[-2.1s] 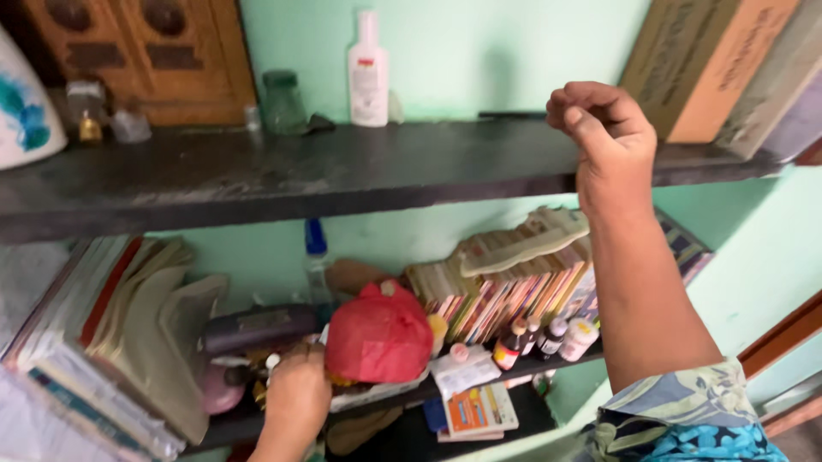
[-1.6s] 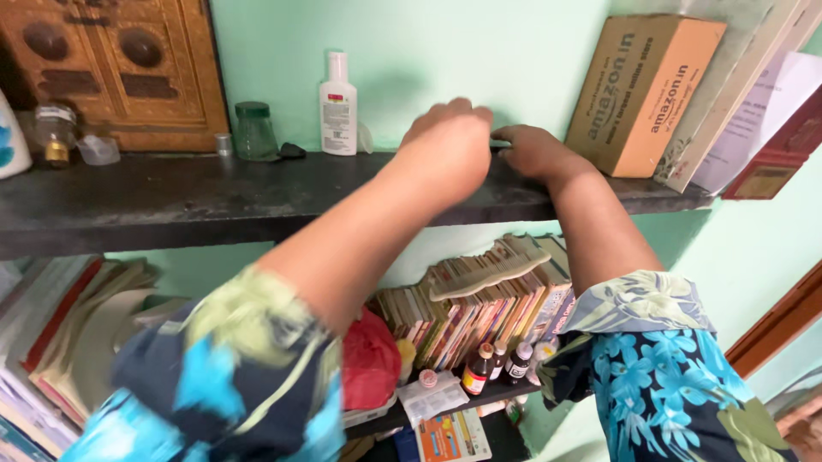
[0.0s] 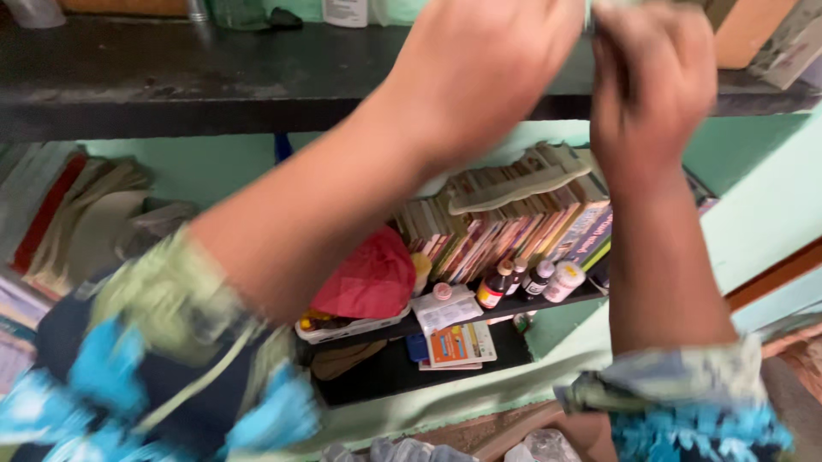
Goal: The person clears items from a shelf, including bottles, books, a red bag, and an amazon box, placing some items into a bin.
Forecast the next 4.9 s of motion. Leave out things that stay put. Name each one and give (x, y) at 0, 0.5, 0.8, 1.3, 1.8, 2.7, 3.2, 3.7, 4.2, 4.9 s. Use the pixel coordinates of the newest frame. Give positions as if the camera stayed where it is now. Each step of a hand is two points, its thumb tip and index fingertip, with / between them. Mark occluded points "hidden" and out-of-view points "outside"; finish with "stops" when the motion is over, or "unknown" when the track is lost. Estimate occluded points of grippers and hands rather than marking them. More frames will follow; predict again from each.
slim white lotion bottle: (344, 10) (344, 10) (344, 10) (344, 10) outside outside (417, 262) (409, 311) (396, 295) (390, 305)
black pen: (619, 71) (316, 236) hidden hidden hidden hidden hidden hidden hidden hidden
right hand: (609, 59)/(600, 34) (358, 235)/(341, 219) (344, 256)/(333, 240) (366, 102)/(350, 77) outside outside (445, 284)/(461, 230) (425, 316)/(435, 284) (428, 290)/(423, 267) (423, 299)/(418, 274)

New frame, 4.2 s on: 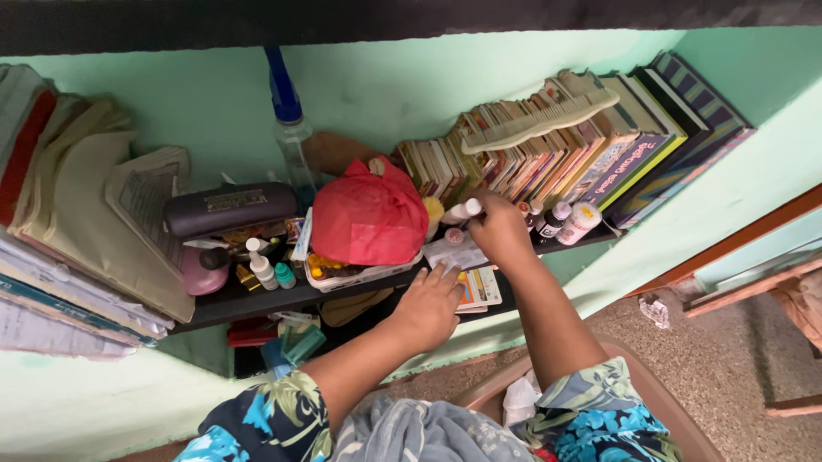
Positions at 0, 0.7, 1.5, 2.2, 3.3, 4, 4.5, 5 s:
slim white lotion bottle: (460, 213) (453, 223) (516, 187) stops
left hand: (452, 316)/(458, 287) (438, 312)/(440, 286) (478, 320)/(480, 290) outside outside (367, 186)/(359, 142) outside outside
right hand: (476, 217)/(473, 193) (468, 227)/(464, 201) (504, 222)/(509, 193) outside unknown

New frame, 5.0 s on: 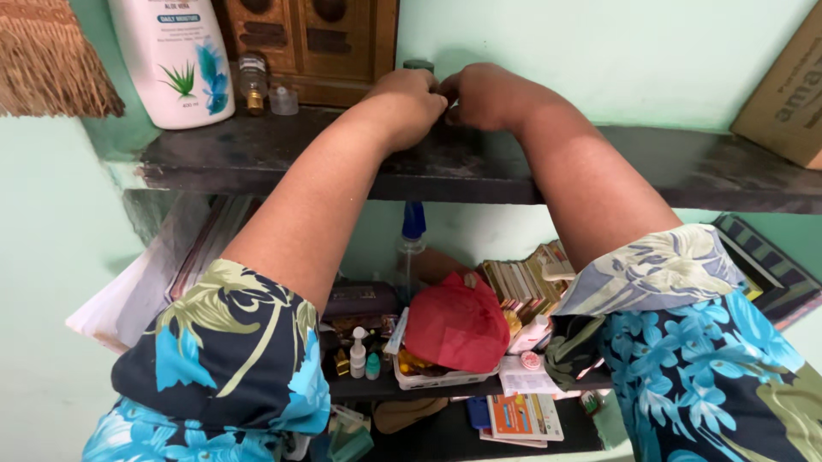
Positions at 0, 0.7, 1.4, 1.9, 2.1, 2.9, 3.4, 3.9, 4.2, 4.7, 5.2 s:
small black clip: (404, 132) (451, 112) (503, 259) (432, 304) hidden hidden hidden hidden hidden hidden hidden
green glass jar with green lid: (419, 69) (419, 69) (419, 69) (419, 69) (419, 69) (417, 133) (420, 103) (387, 189) (317, 408) (268, 455) (269, 461)
left hand: (439, 100)/(436, 93) (421, 121)/(436, 109) (455, 266)/(470, 243) (388, 349)/(391, 332) (406, 352)/(408, 334) (421, 104)/(404, 79) (417, 72)/(414, 69) (362, 240)/(331, 201) (315, 446)/(287, 382) (280, 460)/(265, 444) (274, 452)/(265, 432)
right hand: (448, 120)/(438, 98) (460, 122)/(453, 98) (540, 267)/(528, 235) (431, 305)/(427, 294) (427, 305)/(422, 288) (426, 120)/(426, 92) (423, 92)/(418, 70) (417, 184)/(423, 158) (334, 425)/(310, 363) outside/(265, 438) outside/(262, 430)

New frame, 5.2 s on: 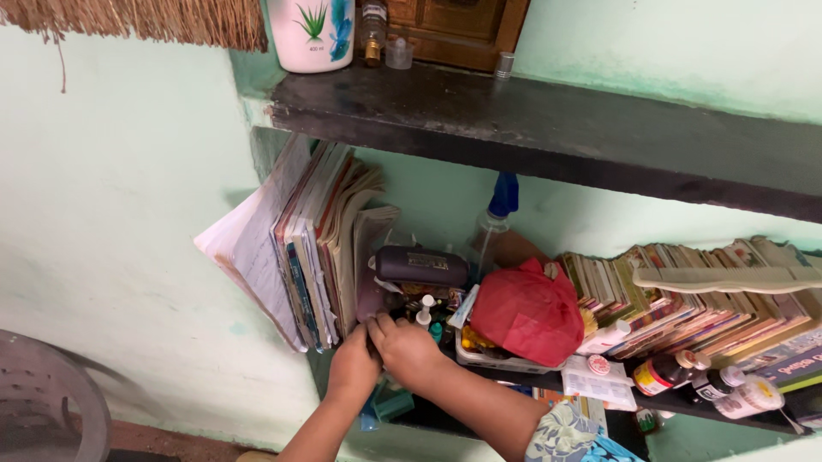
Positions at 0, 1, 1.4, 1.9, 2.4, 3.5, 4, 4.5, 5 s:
green glass jar with green lid: (372, 344) (407, 328) stops
large Avelia lotion pump bottle: (312, 32) (312, 32) outside outside hidden outside (605, 456) (536, 387) (586, 413)
left hand: (375, 341)/(371, 324) outside outside outside outside (616, 364)/(624, 346) outside/(532, 453) (492, 444)/(496, 440) (505, 426)/(501, 418)
right hand: (386, 351)/(373, 318) outside outside outside unknown

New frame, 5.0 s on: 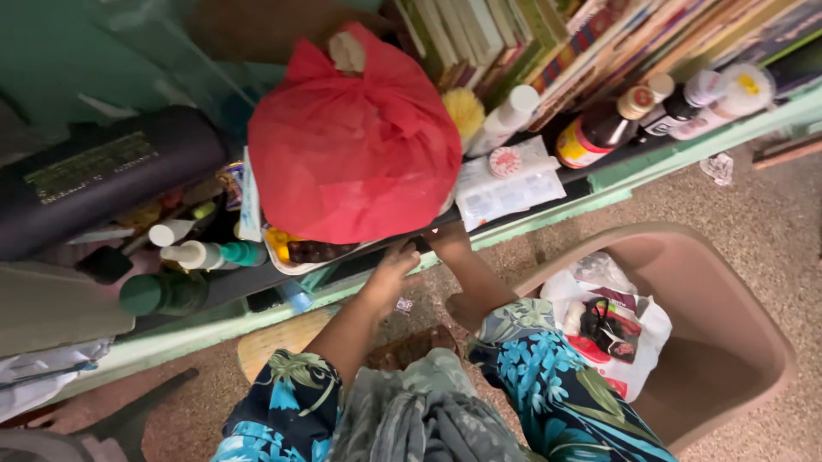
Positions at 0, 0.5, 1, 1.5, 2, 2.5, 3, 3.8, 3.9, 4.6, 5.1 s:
left hand: (413, 255)/(408, 239) (468, 284)/(468, 253) unknown
right hand: (414, 225)/(426, 204) (465, 291)/(463, 255) unknown

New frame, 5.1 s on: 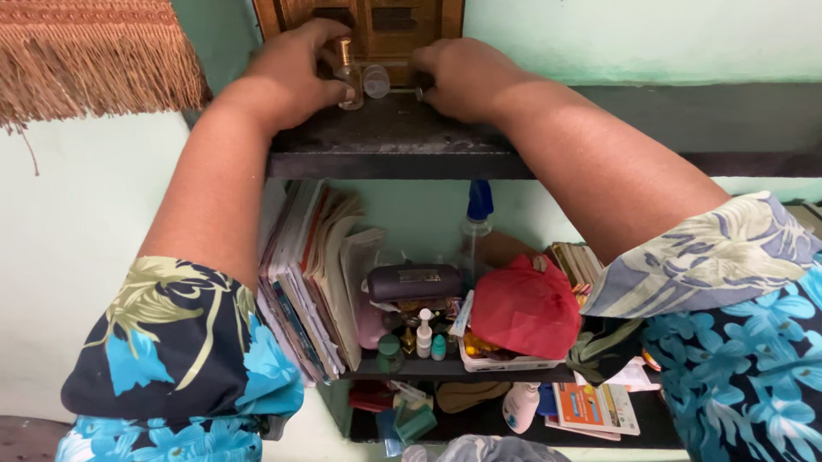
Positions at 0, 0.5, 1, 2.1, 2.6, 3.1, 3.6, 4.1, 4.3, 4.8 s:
glass perfume bottle with gold top: (348, 77) (336, 62) (356, 83) (470, 236) (494, 342) (557, 380) (716, 372) (733, 340) stops
small silver cap: (421, 94) (416, 93) (413, 89) hidden (511, 349) (572, 407) hidden hidden hidden hidden
left hand: (347, 95)/(343, 27) (332, 85)/(330, 35) (360, 104)/(358, 67) unknown
right hand: (428, 95)/(417, 71) (422, 95)/(411, 77) (412, 91)/(409, 72) (523, 235)/(511, 213) (513, 360)/(502, 337) (555, 403)/(551, 386) (713, 384)/(718, 373) (731, 352)/(735, 341) (747, 368)/(753, 356) (606, 442)/(602, 433)

